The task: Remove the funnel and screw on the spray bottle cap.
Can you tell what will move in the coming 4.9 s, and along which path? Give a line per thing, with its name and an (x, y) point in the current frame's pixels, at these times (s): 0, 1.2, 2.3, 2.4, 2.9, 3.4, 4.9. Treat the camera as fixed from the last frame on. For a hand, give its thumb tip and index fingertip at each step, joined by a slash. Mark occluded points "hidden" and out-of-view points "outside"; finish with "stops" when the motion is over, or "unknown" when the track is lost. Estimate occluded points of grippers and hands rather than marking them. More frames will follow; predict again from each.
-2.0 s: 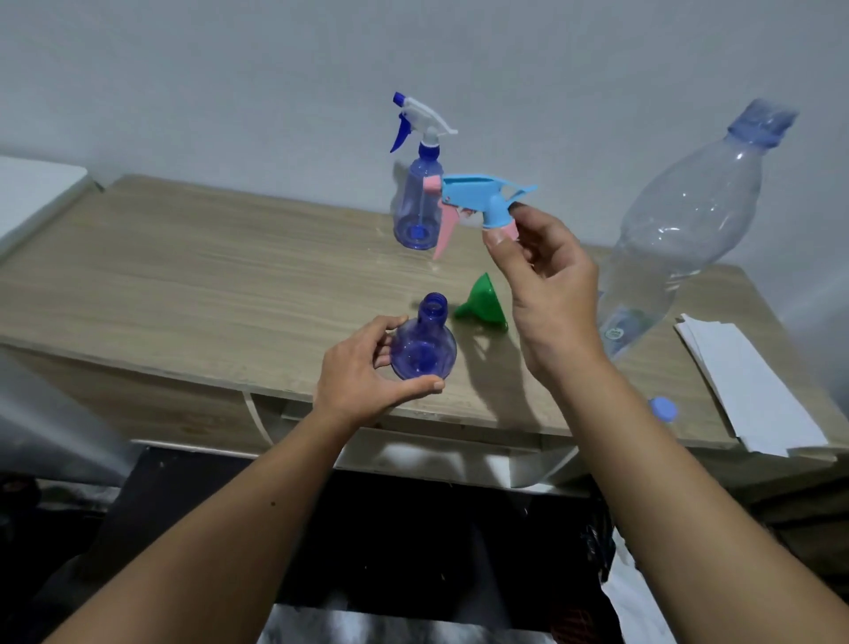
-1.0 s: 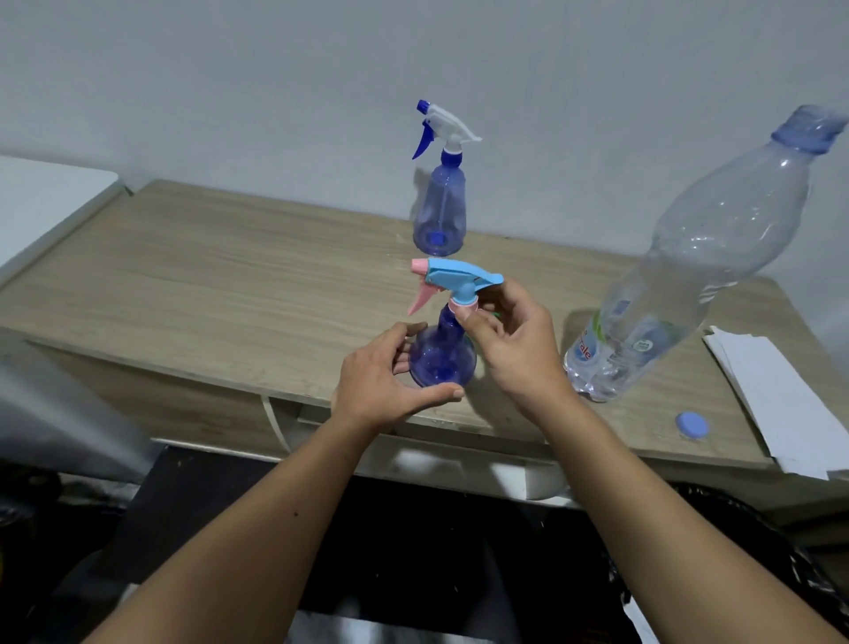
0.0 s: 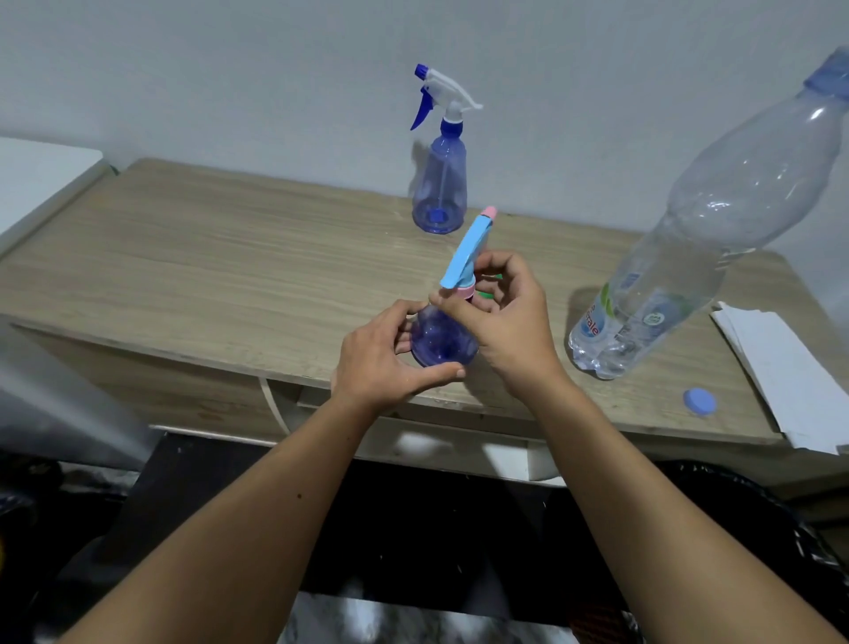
light blue and pink spray head: (467, 254) (471, 253) (472, 255) (472, 255) (473, 258) (468, 257) (395, 266)
small round blue bottle: (442, 336) (444, 331) (444, 331) (444, 332) (442, 336) (432, 337) (398, 377)
left hand: (468, 369)/(430, 313) (469, 371)/(427, 314) (471, 367)/(425, 315) (471, 367)/(426, 313) (450, 389)/(403, 294) (334, 334)/(300, 275) (331, 331)/(301, 270)
right hand: (439, 298)/(469, 274) (454, 298)/(462, 279) (451, 301)/(469, 283) (452, 302)/(467, 284) (452, 297)/(479, 287) (429, 286)/(479, 247) (375, 266)/(384, 298)

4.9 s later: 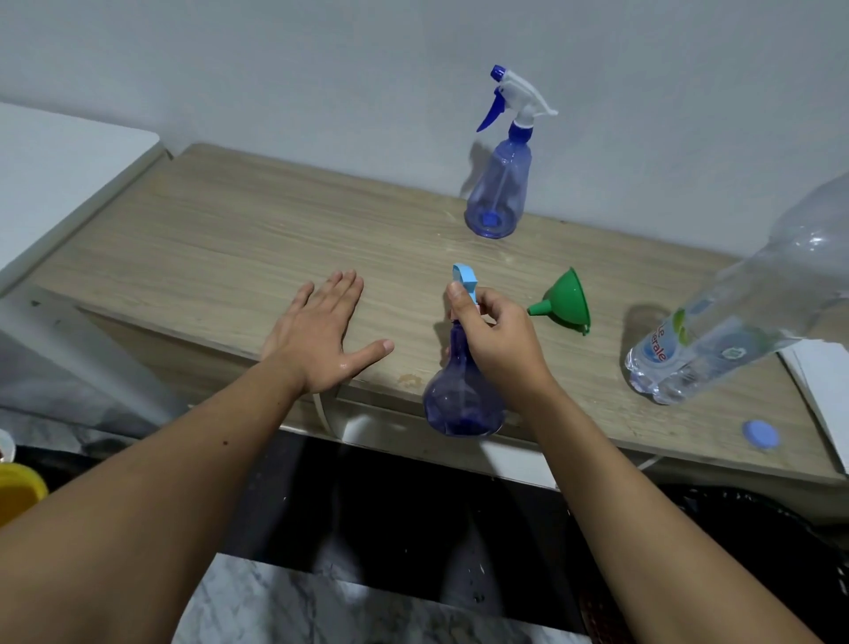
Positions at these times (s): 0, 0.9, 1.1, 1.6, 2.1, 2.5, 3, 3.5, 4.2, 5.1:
light blue and pink spray head: (466, 280) (471, 263) (478, 251) (524, 250) (552, 261) (527, 244) (434, 123) (428, 113) stops
small round blue bottle: (462, 393) (468, 382) (472, 370) (489, 327) (508, 332) (502, 326) (427, 208) (425, 187) (424, 189) (433, 193)
left hand: (389, 337)/(357, 271) (390, 337)/(358, 271) (389, 337)/(357, 271) (391, 338)/(357, 272) (423, 355)/(392, 290) (510, 351)/(497, 294) (454, 225)/(422, 186) (449, 203)/(419, 175) (443, 209)/(417, 171) (625, 270)/(569, 215)
right hand: (448, 281)/(449, 310) (454, 274)/(459, 281) (457, 269)/(472, 255) (493, 286)/(522, 238) (519, 295)/(547, 251) (515, 276)/(532, 257) (437, 152)/(446, 138) (434, 136)/(440, 127) (436, 137)/(439, 129) (634, 376)/(638, 360)

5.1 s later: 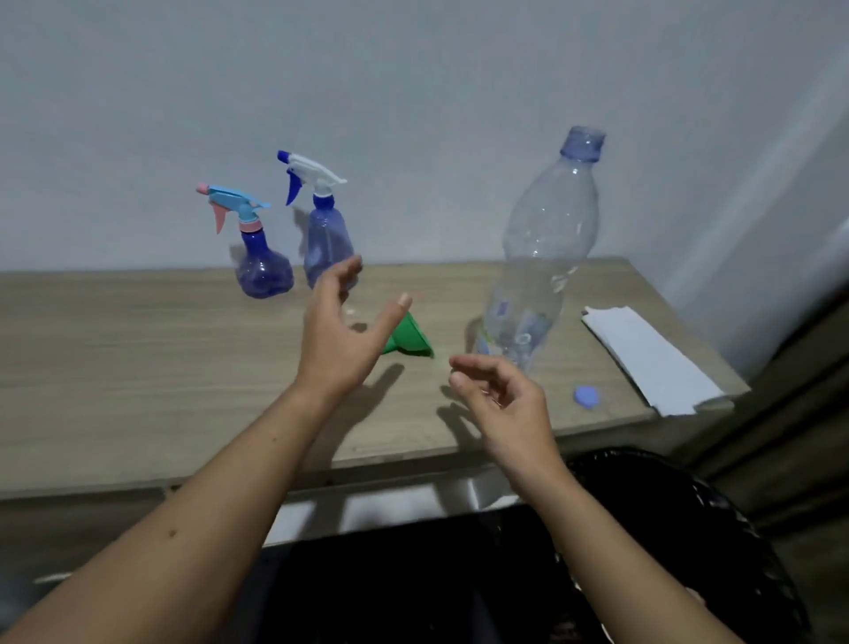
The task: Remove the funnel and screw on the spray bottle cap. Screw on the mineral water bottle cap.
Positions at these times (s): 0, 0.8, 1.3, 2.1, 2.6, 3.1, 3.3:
blue bottle cap: (586, 396) (589, 400) (656, 200) (579, 157) (582, 155) (573, 157) (587, 159)
large clear water bottle: (541, 259) (526, 272) (527, 283) (531, 285) (531, 285) (524, 288) (531, 287)
left hand: (409, 297)/(363, 262) (558, 302)/(505, 232) (553, 310)/(504, 261) (558, 310)/(507, 265) (562, 309)/(509, 266) (565, 308)/(503, 272) (573, 304)/(496, 270)
right hand: (456, 382)/(457, 367) (581, 405)/(586, 390) (650, 214)/(659, 177) (572, 165)/(577, 139) (583, 153)/(575, 140) (572, 160)/(563, 144) (566, 169)/(594, 159)

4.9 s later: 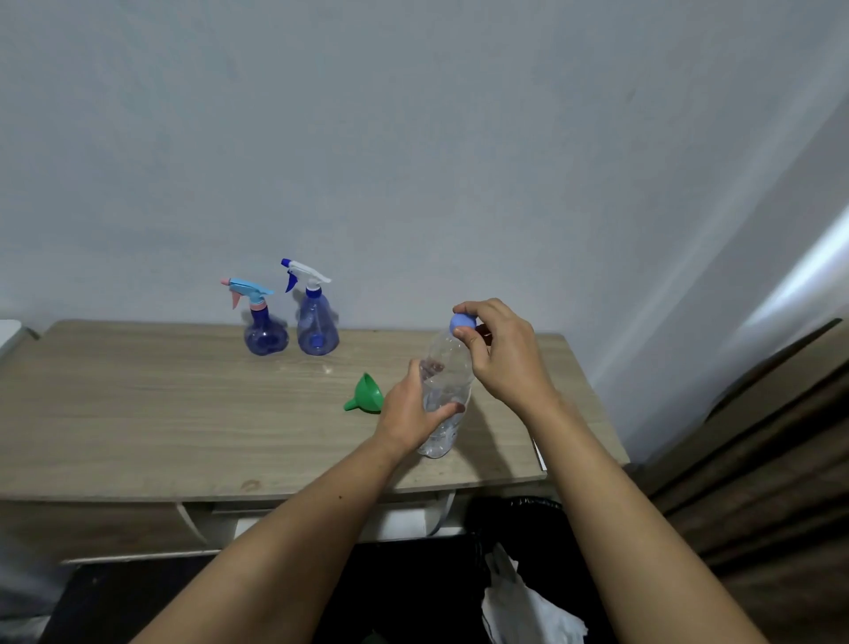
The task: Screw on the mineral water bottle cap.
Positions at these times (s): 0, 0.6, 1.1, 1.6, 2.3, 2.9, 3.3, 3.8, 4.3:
blue bottle cap: (462, 324) (462, 315) (468, 318) (473, 318) (477, 314) (458, 261) (440, 223) (434, 220) (429, 223)
large clear water bottle: (446, 384) (445, 379) (446, 376) (449, 376) (449, 375) (438, 326) (425, 285) (420, 274) (418, 275)
green funnel: (366, 394) (366, 394) (366, 394) (366, 394) (365, 394) (356, 359) (365, 340) (373, 338) (373, 339)
left hand: (464, 406)/(435, 368) (468, 418)/(431, 369) (443, 436)/(425, 397) (386, 434)/(355, 398) (378, 413)/(363, 375) (373, 380)/(357, 345) (373, 360)/(364, 330) (376, 351)/(367, 326) (382, 352)/(358, 319)
right hand: (462, 329)/(456, 314) (449, 355)/(479, 307) (428, 383)/(477, 332) (423, 427)/(471, 386) (414, 437)/(456, 405) (407, 384)/(446, 356) (399, 340)/(432, 317) (396, 327)/(427, 305) (397, 331)/(428, 307)

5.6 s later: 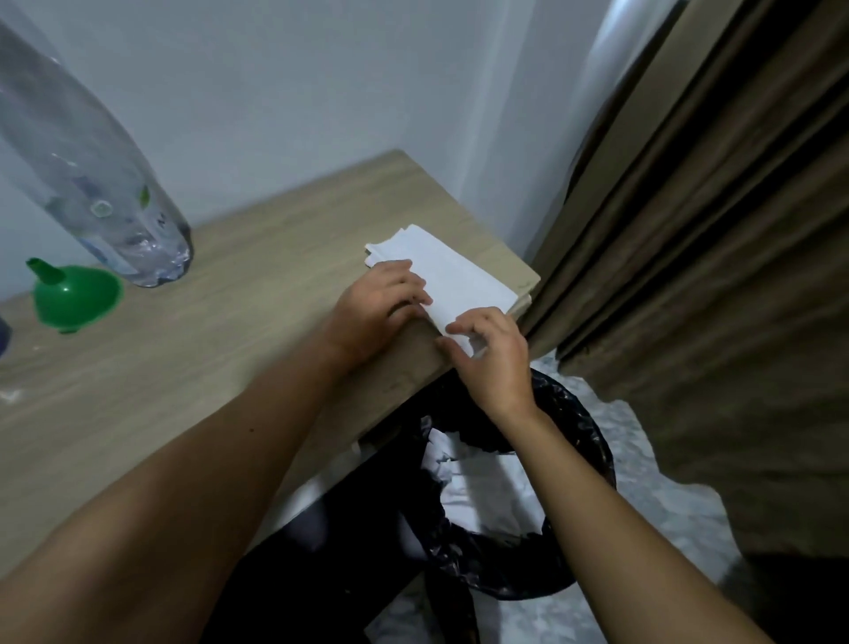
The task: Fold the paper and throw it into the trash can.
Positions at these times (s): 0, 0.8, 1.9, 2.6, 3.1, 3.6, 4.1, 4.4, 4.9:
white paper towel sheet: (448, 284) (424, 291) (72, 553) (81, 546) outside outside outside outside outside
left hand: (415, 304)/(414, 300) (359, 277)/(361, 278) outside (22, 618)/(2, 552) outside outside outside outside outside
right hand: (441, 342)/(450, 334) (478, 295)/(476, 294) (136, 464)/(130, 467) (112, 559)/(95, 496) (21, 639)/outside outside outside outside (21, 477)/(6, 431)

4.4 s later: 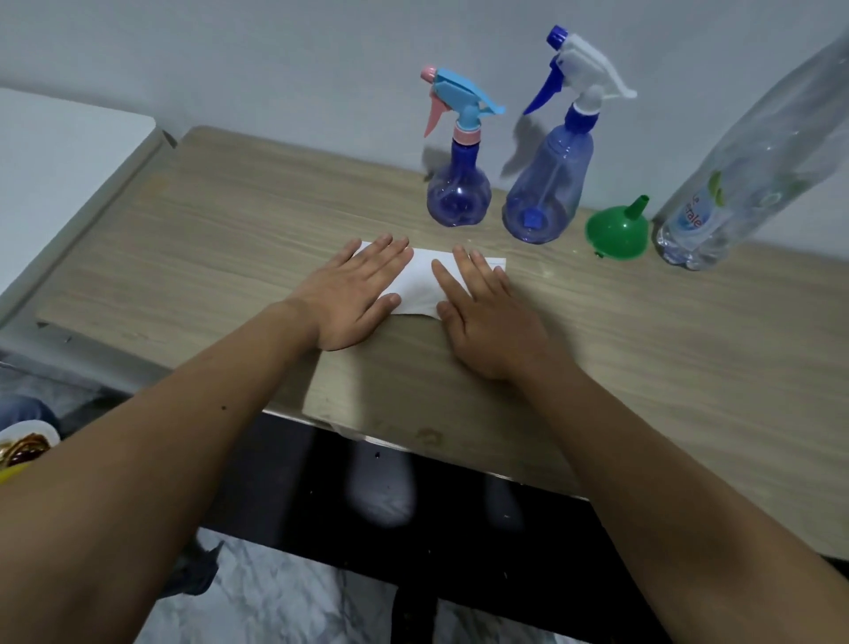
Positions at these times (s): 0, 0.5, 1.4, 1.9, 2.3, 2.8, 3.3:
white paper towel sheet: (421, 281) (520, 310) (676, 383) (729, 461) (729, 501) (749, 585) outside
left hand: (396, 293)/(406, 246) (497, 323)/(502, 272) (653, 393)/(657, 335) (712, 486)/(697, 412) (697, 509)/(707, 470) (692, 562)/(701, 542) outside
right hand: (445, 302)/(441, 259) (546, 337)/(539, 295) (712, 415)/(701, 363) (763, 499)/(751, 440) (771, 539)/(751, 496) (799, 625)/(811, 606) outside

